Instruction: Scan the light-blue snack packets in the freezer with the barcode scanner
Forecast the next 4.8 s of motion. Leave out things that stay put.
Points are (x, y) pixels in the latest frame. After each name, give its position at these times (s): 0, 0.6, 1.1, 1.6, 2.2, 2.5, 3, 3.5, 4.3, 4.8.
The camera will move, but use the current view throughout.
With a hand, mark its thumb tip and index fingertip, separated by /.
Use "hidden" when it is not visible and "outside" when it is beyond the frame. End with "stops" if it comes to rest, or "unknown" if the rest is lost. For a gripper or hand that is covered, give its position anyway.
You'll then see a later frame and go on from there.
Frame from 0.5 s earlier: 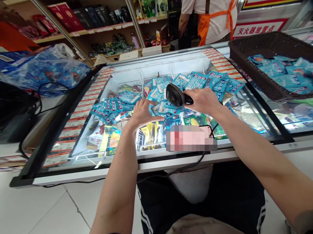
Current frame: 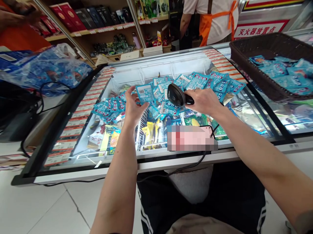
black barcode scanner: (179, 96) (173, 101) (173, 102) (173, 102) (178, 96) stops
light-blue snack packet: (146, 94) (151, 96) (152, 97) (152, 98) (133, 97) hidden hidden hidden hidden hidden
light-blue snack packet: hidden hidden hidden hidden hidden hidden hidden (160, 108) (160, 107) (150, 94)
left hand: (149, 103)/(137, 87) (146, 98)/(144, 91) (147, 98)/(147, 92) (148, 99)/(148, 93) (130, 101)/(123, 93) (149, 104)/(147, 100) (137, 104)/(138, 102) (155, 104)/(151, 102) (161, 112)/(152, 101) (150, 99)/(140, 89)
right hand: (187, 103)/(186, 94) (184, 107)/(180, 97) (183, 108)/(182, 100) (183, 108)/(181, 101) (187, 104)/(186, 95) stops

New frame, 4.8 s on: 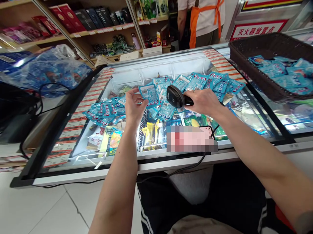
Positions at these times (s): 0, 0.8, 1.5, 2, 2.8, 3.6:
black barcode scanner: (178, 98) (172, 101) (171, 102) (171, 103) (181, 91) (182, 91)
light-blue snack packet: (149, 94) (154, 95) (153, 97) (152, 97) (143, 103) hidden
left hand: (149, 100)/(139, 90) (147, 99)/(146, 92) (146, 98)/(147, 92) (145, 98)/(147, 92) (148, 103)/(144, 97) (168, 111)/(156, 106)
right hand: (186, 104)/(186, 96) (183, 108)/(180, 99) (183, 108)/(180, 99) (182, 109)/(180, 102) (188, 99)/(190, 91) (188, 99)/(190, 92)

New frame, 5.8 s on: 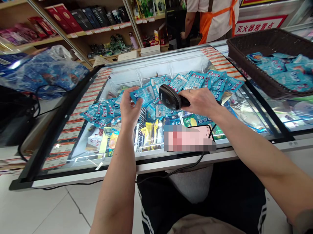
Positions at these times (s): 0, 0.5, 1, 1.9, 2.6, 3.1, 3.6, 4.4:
light-blue snack packet: (164, 110) (164, 110) (164, 110) (165, 109) (143, 97) (145, 95) (148, 96) (139, 105)

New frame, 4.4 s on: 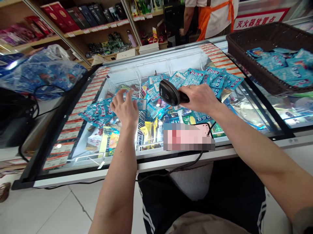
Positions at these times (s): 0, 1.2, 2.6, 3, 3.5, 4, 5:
black barcode scanner: (172, 94) (173, 93) (170, 97) (170, 97) (171, 96) (173, 93) (176, 89)
light-blue snack packet: hidden hidden (146, 93) (148, 94) (140, 93) (140, 101) hidden
left hand: (138, 101)/(135, 94) (154, 99)/(148, 97) (139, 94)/(138, 92) (141, 94)/(139, 92) (134, 95)/(130, 91) (152, 102)/(152, 97) (163, 88)/(162, 85)

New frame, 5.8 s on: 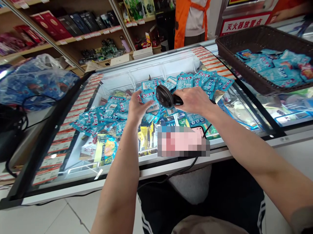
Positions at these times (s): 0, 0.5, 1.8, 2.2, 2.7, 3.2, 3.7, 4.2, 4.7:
light-blue snack packet: (149, 101) (144, 96) (143, 95) (129, 98) (121, 104) hidden hidden hidden hidden
light-blue snack packet: hidden hidden (152, 107) (152, 107) (152, 107) (152, 107) (149, 100) (143, 102) (137, 97)
left hand: (154, 101)/(143, 93) (144, 100)/(137, 95) (144, 99)/(136, 98) (129, 100)/(119, 93) (138, 106)/(145, 102) (152, 101)/(149, 95) (151, 102)/(146, 95) (139, 98)/(135, 101) (136, 99)/(129, 96)

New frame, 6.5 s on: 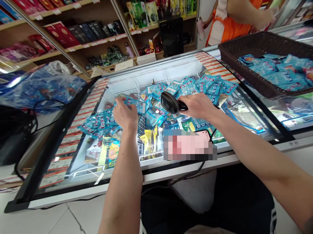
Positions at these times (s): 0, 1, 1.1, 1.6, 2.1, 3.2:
light-blue snack packet: hidden hidden hidden (154, 98) (148, 98) (151, 104)
left hand: (130, 107)/(124, 99) (165, 109)/(155, 103) (166, 110)/(156, 103) (156, 107)/(148, 95) (141, 98)/(139, 92) (144, 98)/(145, 92)

